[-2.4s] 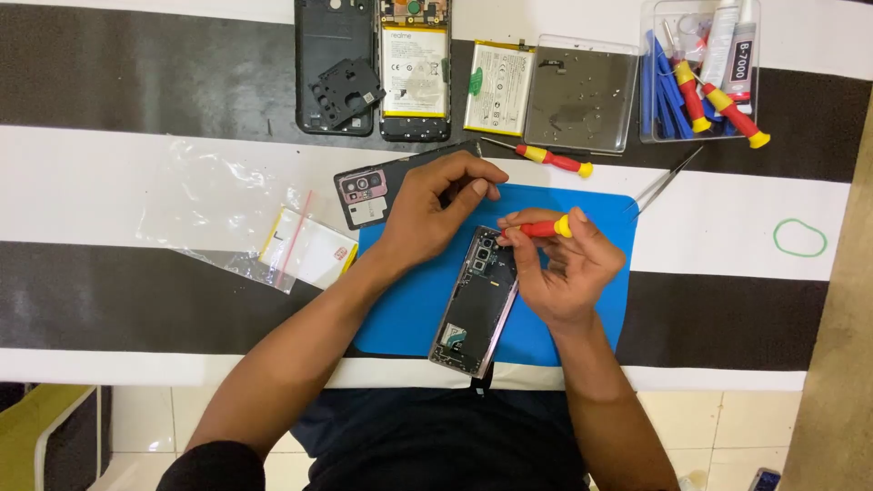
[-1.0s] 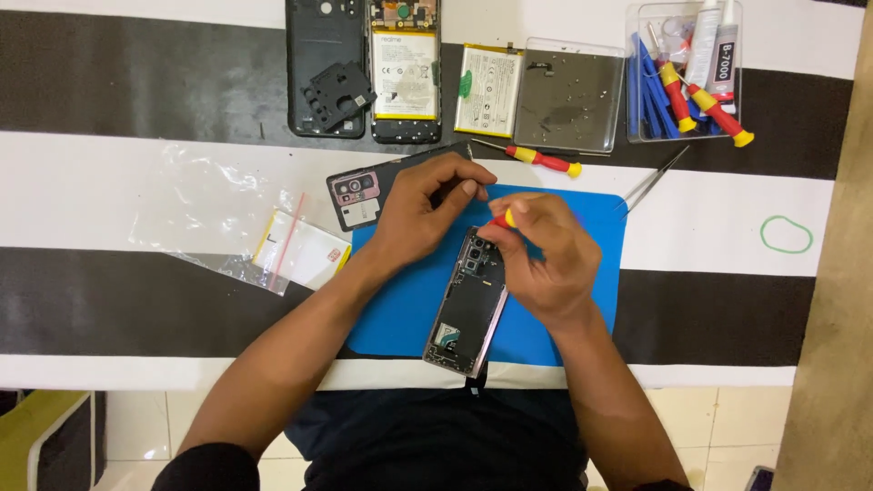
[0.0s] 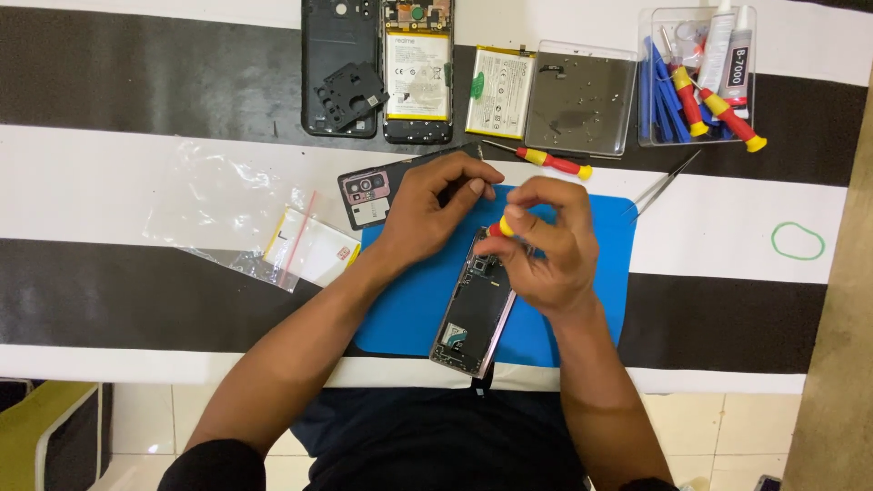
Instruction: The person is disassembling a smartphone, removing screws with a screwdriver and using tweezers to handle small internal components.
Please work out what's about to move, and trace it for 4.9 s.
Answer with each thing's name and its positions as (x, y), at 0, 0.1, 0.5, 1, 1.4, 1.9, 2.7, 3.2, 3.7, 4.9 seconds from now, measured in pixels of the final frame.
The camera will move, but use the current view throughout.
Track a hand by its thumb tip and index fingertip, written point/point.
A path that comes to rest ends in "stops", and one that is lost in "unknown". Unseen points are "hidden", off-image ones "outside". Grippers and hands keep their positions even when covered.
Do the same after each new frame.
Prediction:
red and yellow screwdriver: (499, 229) (504, 226) (499, 238) (510, 229) (506, 239) (508, 233) (509, 235) (505, 241) (506, 227) (521, 227)
left hand: (479, 179)/(500, 181) (479, 181)/(500, 179) (498, 221)/(517, 222) (503, 224)/(525, 200) (502, 248)/(507, 224) (514, 260)/(505, 219) (512, 247)/(508, 226) (509, 245)/(514, 230) (502, 240)/(517, 222) (480, 189)/(497, 189)
right hand: (480, 235)/(510, 204) (487, 231)/(512, 211) (477, 248)/(499, 223) (491, 235)/(519, 213) (476, 252)/(504, 224) (502, 232)/(506, 203) (494, 232)/(504, 213) (477, 230)/(488, 203) (498, 236)/(511, 223) (500, 232)/(535, 209)

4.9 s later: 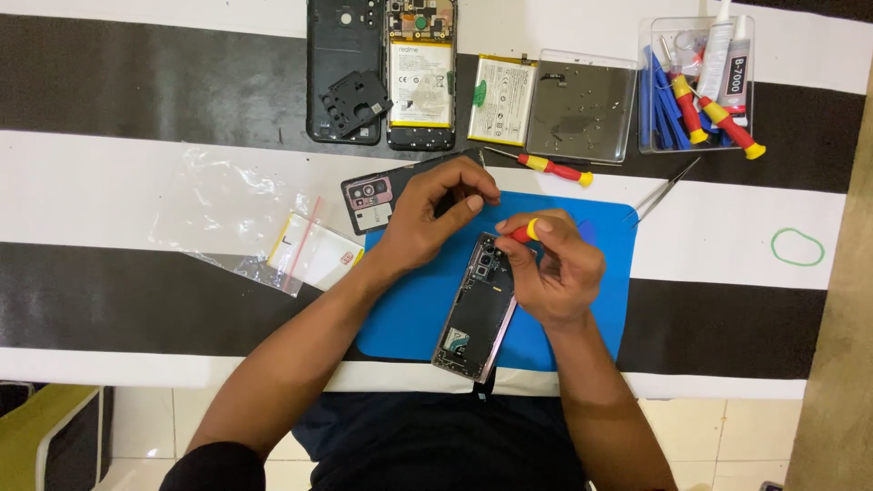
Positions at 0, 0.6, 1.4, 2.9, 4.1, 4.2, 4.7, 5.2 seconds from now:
red and yellow screwdriver: (522, 233) (496, 240) (498, 243) (509, 235) (572, 267) (573, 273) (569, 275) (560, 274)
left hand: (482, 196)/(499, 196) (479, 193)/(499, 197) (504, 270)/(513, 224) (501, 260)/(520, 216) (496, 213)/(513, 206) stops
right hand: (501, 238)/(536, 216) (488, 242)/(498, 235) (480, 256)/(497, 236) (505, 250)/(514, 224) (564, 271)/(611, 250) (569, 277)/(617, 259) (566, 275)/(611, 267) (548, 276)/(586, 261)

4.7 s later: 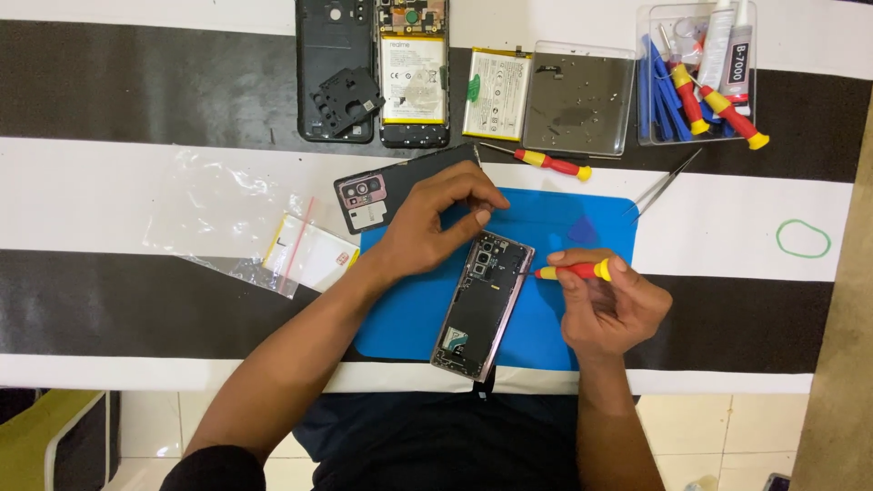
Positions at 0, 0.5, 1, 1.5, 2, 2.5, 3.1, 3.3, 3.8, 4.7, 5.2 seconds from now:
red and yellow screwdriver: (569, 271) (560, 270) (547, 269) (533, 291) (554, 280) (533, 269) (542, 270) (539, 271) (542, 272) stops
left hand: (491, 210)/(506, 205) (493, 210)/(508, 205) (491, 210)/(507, 205) (492, 209)/(506, 204) (491, 210)/(508, 207) (533, 268)/(540, 271) (537, 284)/(531, 254) (536, 280)/(545, 263) (539, 299)/(539, 257) (504, 248)/(515, 242) (502, 247)/(515, 241)
right hand: (566, 271)/(612, 263) (547, 273)/(585, 258) (551, 275)/(560, 254) (545, 295)/(528, 292) (562, 281)/(572, 269) (520, 278)/(534, 249) (535, 275)/(545, 247) (535, 271)/(540, 251) (523, 284)/(546, 249) (530, 279)/(550, 260) (528, 284)/(553, 264)

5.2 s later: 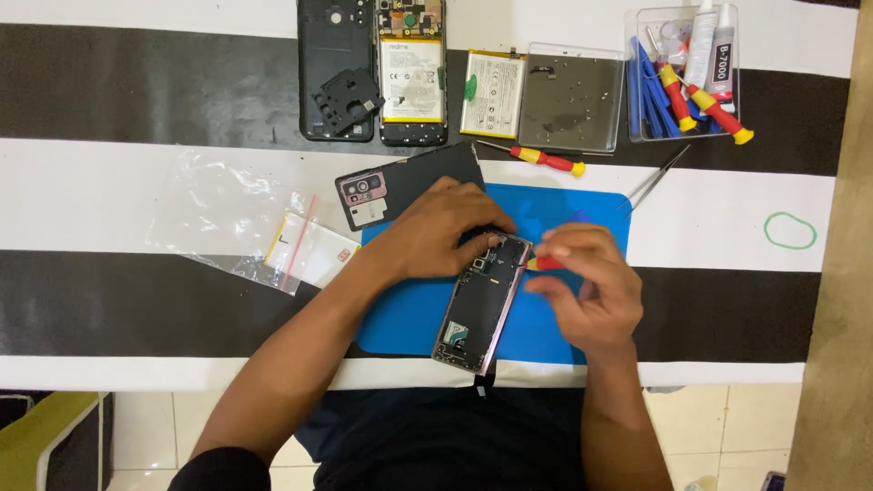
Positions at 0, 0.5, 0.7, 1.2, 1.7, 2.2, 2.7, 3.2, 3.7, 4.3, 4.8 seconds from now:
red and yellow screwdriver: (546, 263) (565, 241) (566, 242) (548, 241) (540, 237) (594, 252) (588, 253) (581, 257) (571, 282) stops
opened pink-framed smartphone: (482, 303) (481, 303) (482, 303) (481, 303) (481, 302) (480, 301) (485, 296) (471, 265) stops
left hand: (500, 240)/(513, 233) (499, 238)/(510, 237) (497, 238)/(507, 239) (494, 228)/(510, 224) (491, 230)/(509, 223) (485, 217)/(505, 212) (526, 334)/(455, 263) (429, 297)/(472, 226) (437, 290)/(494, 232) (459, 278)/(491, 234) (458, 276)/(491, 234)
right hand: (527, 273)/(551, 251) (563, 240)/(598, 225) (566, 239)/(600, 226) (545, 239)/(576, 223) (537, 236)/(568, 219) (595, 229)/(636, 189) (571, 261)/(590, 223) (569, 256)/(579, 230) (617, 168)/(620, 148) (702, 127)/(715, 107) (702, 128)/(714, 121)

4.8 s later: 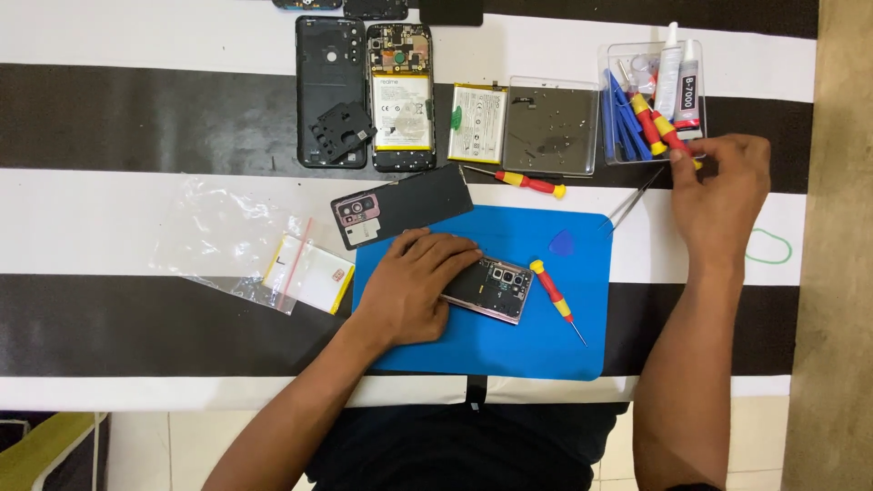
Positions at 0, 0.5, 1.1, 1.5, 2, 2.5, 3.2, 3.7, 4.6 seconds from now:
metal tweezers: (633, 199) (633, 199) (615, 234) (564, 260) (569, 243) (577, 251) (552, 248) (537, 240) (530, 234)
left hand: (449, 294)/(480, 253) (449, 296)/(480, 253) (428, 297)/(479, 251) (474, 310)/(482, 246) (476, 316)/(484, 264) (478, 318)/(484, 269) stops
right hand: (676, 151)/(687, 146) (645, 198)/(648, 217) (614, 260)/(613, 261) (543, 286)/(535, 277) (553, 252)/(547, 257) (559, 260)/(550, 259) (541, 255)/(540, 268) (530, 254)/(539, 268) (524, 254)/(529, 272)

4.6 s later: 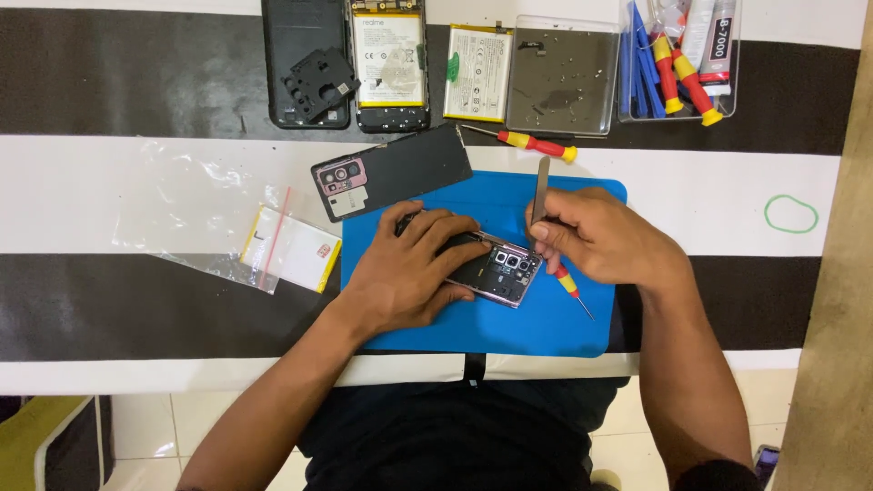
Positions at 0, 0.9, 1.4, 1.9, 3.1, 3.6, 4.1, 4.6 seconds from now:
metal tweezers: (537, 205) (603, 275) (597, 293) (597, 294) (593, 301) (590, 306) (592, 298) (596, 301)
right hand: (530, 226)/(535, 245) (569, 276)/(571, 276) (564, 287)/(567, 293) (564, 287)/(564, 291) (565, 293)/(560, 298) (558, 297)/(555, 294) (561, 293)/(553, 288) (560, 301)/(570, 292)

